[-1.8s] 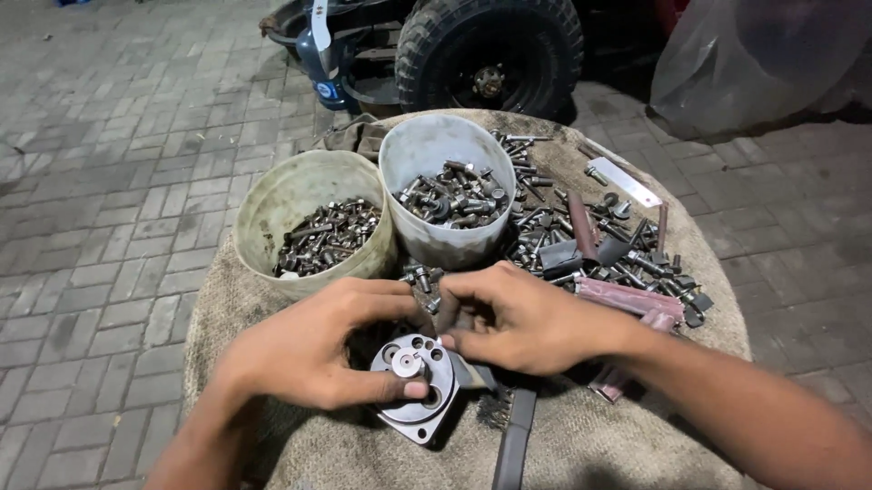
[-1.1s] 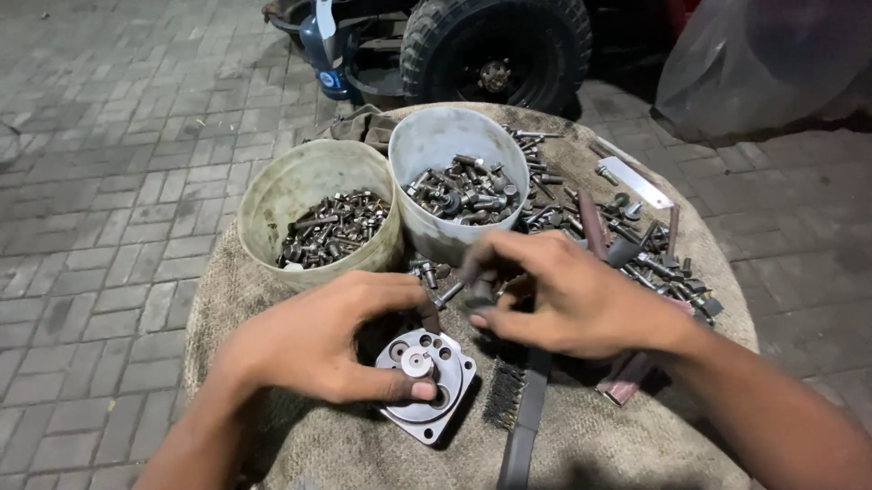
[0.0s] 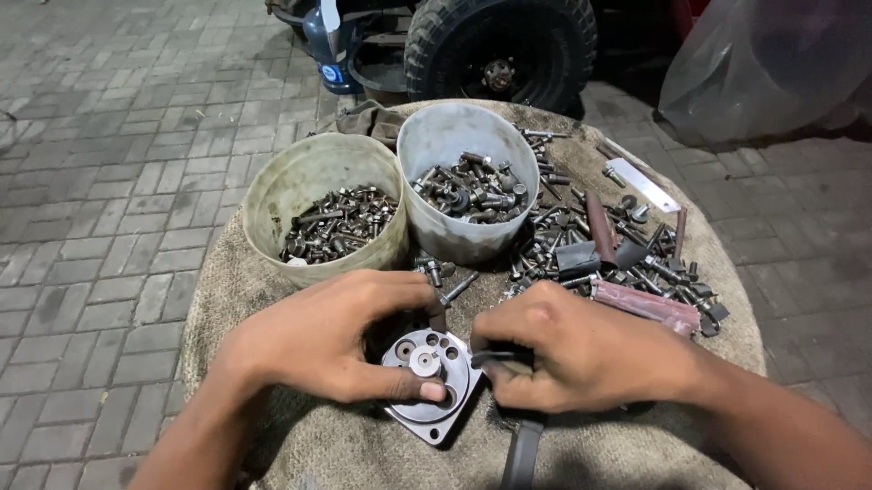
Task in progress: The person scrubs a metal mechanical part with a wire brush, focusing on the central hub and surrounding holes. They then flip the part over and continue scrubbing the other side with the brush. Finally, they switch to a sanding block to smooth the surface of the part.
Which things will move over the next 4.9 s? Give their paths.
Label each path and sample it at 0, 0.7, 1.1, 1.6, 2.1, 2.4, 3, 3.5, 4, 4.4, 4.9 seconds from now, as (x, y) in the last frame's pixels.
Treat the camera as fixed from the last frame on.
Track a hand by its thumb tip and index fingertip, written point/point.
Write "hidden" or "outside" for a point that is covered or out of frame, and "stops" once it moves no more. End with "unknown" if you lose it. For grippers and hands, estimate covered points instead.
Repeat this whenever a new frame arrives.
right hand: (485, 381)/(505, 381) (484, 382)/(515, 374) (483, 384)/(509, 375) (483, 373)/(509, 371) (484, 374)/(505, 370) (482, 367)/(518, 360) (481, 367)/(513, 358) (488, 378)/(501, 371) (488, 365)/(505, 370) (492, 377)/(502, 370) (477, 378)/(495, 369)

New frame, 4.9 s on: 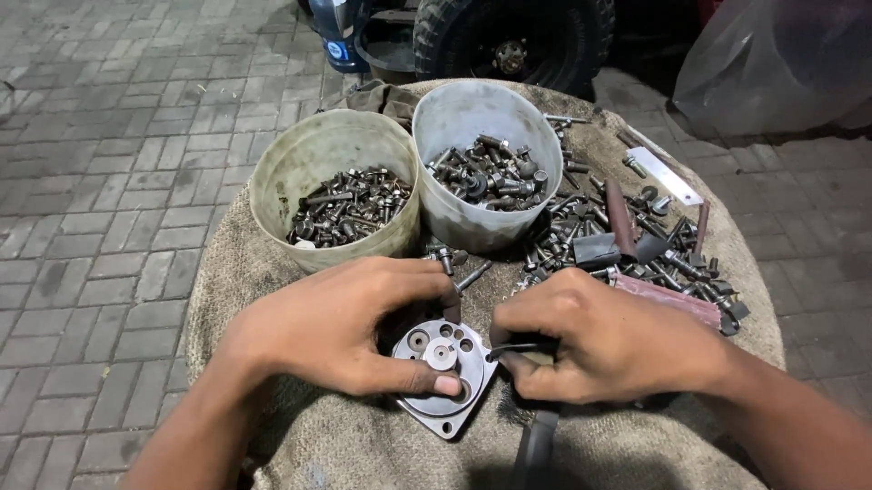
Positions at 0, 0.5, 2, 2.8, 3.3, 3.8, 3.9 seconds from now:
folded dark gray sandpaper piece: (518, 348) (513, 343) (512, 333) (501, 344) (507, 347) (505, 356) (507, 349)
right hand: (497, 374)/(516, 365) (491, 358)/(526, 352) (518, 337)/(483, 300) (523, 357)/(507, 316) (496, 364)/(494, 346) (509, 367)/(490, 351) (500, 369)/(497, 350)

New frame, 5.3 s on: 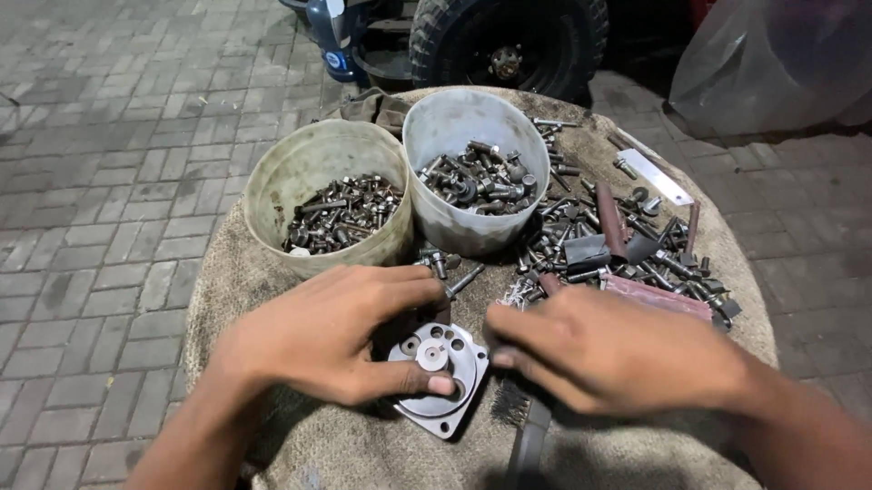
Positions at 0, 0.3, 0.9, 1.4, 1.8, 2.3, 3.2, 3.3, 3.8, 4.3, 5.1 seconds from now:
square metal pump head with central hub: (436, 377) (445, 355) stops
folded dark gray sandpaper piece: (499, 344) (498, 313) (501, 333) (516, 361) (515, 365) (514, 352) hidden hidden hidden hidden (504, 387)
left hand: (449, 396)/(432, 329) (459, 360)/(416, 317) (464, 375)/(438, 317) (467, 376)/(454, 300) (469, 374)/(442, 316) (470, 376)/(449, 305) (464, 374)/(447, 303) (467, 376)/(435, 316) (463, 376)/(440, 310) (464, 378)/(433, 317) (464, 378)/(442, 313)
right hand: (497, 366)/(508, 357) (495, 329)/(491, 312) (494, 347)/(491, 331) (500, 376)/(510, 371) (511, 367)/(509, 369) (543, 376)/(524, 384) (514, 415)/(510, 417) (522, 421)/(505, 399) (554, 422)/(495, 409) (527, 436)/(507, 407) (492, 413)/(501, 407)

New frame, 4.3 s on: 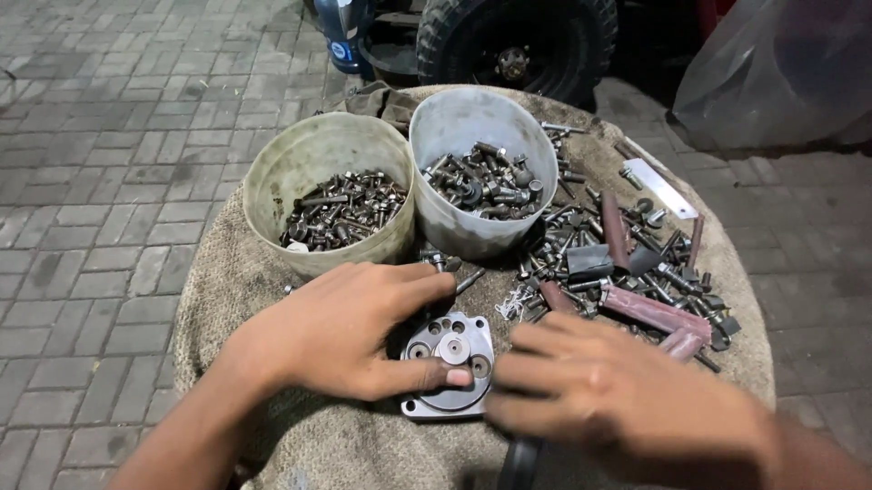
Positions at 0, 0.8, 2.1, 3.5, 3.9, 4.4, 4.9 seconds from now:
folded dark gray sandpaper piece: hidden (504, 398) hidden (497, 380) (496, 394) (493, 393) (501, 377)
left hand: (465, 387)/(434, 322) (465, 387)/(444, 317) (469, 386)/(449, 313) (464, 388)/(438, 319) (462, 389)/(447, 310) (462, 391)/(443, 314) (462, 389)/(431, 322)
right hand: (530, 453)/(505, 417) (492, 424)/(501, 418) (527, 438)/(517, 421) (496, 408)/(503, 414) (465, 439)/(494, 432) (485, 418)/(511, 430) (518, 407)/(499, 402)

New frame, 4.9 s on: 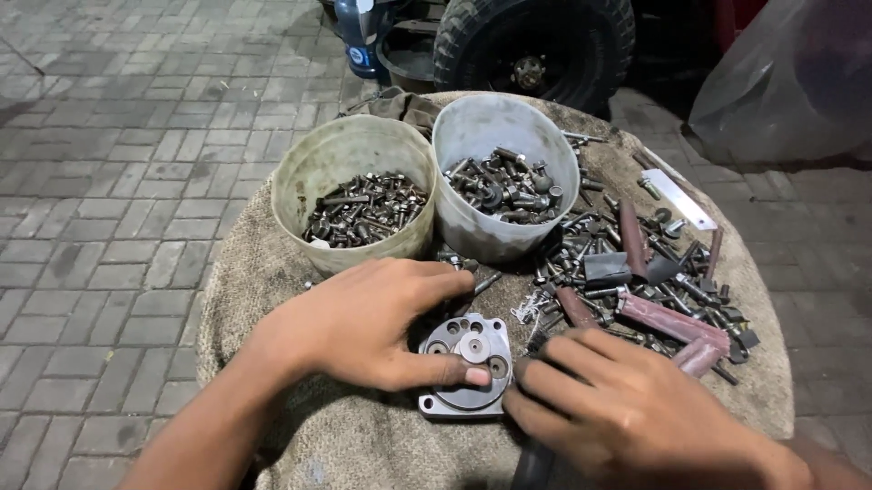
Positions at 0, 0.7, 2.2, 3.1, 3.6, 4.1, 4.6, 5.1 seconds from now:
left hand: (483, 386)/(452, 320) (484, 386)/(455, 317) (483, 386)/(464, 307) (483, 386)/(473, 299) (487, 387)/(463, 312) (485, 386)/(461, 311) (487, 387)/(450, 315) (492, 381)/(471, 294)
right hand: (538, 406)/(518, 401) (518, 408)/(519, 409) (531, 406)/(533, 410) (543, 403)/(543, 416) (523, 410)/(548, 415) (538, 410)/(526, 397) (529, 419)/(519, 392) (527, 419)/(531, 419)

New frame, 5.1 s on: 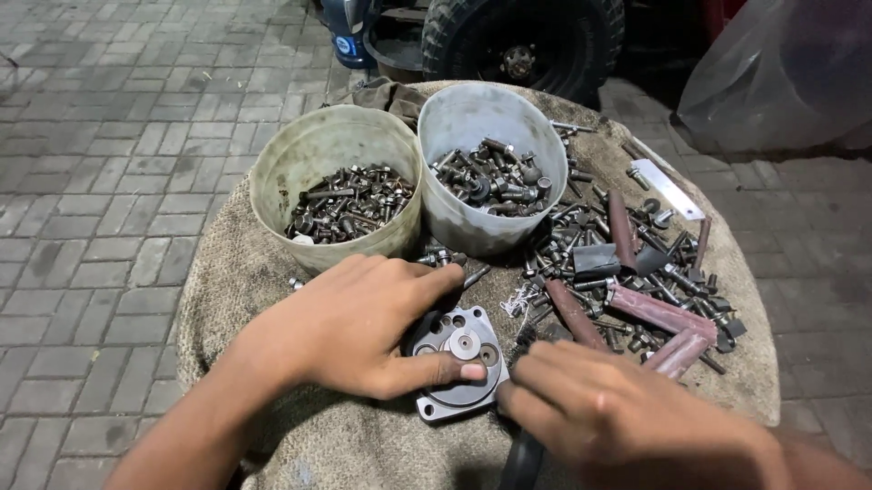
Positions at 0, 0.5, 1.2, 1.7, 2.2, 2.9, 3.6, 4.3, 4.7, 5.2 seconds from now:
square metal pump head with central hub: (456, 363) (458, 362) (460, 363) (460, 360) (462, 358) (433, 342) (437, 332) (442, 331) (442, 331) (456, 350)
folded dark gray sandpaper piece: (512, 378) (514, 368) (514, 383) (518, 376) (540, 319) (513, 303) (482, 363) (510, 310) (522, 306) (521, 283)
left hand: (479, 380)/(458, 290) (479, 380)/(463, 286) (479, 380)/(458, 295) (480, 375)/(468, 283) (485, 373)/(489, 313) (463, 336)/(418, 290) (464, 335)/(426, 294) (339, 268)/(341, 261) (443, 371)/(420, 279) (475, 330)/(438, 305)
right hand: (515, 416)/(519, 416) (539, 401)/(520, 383) (520, 411)/(539, 423) (519, 410)/(523, 407) (556, 330)/(535, 302) (511, 327)/(493, 281) (477, 380)/(472, 363) (513, 327)/(501, 313) (511, 326)/(495, 289) (529, 297)/(498, 266)

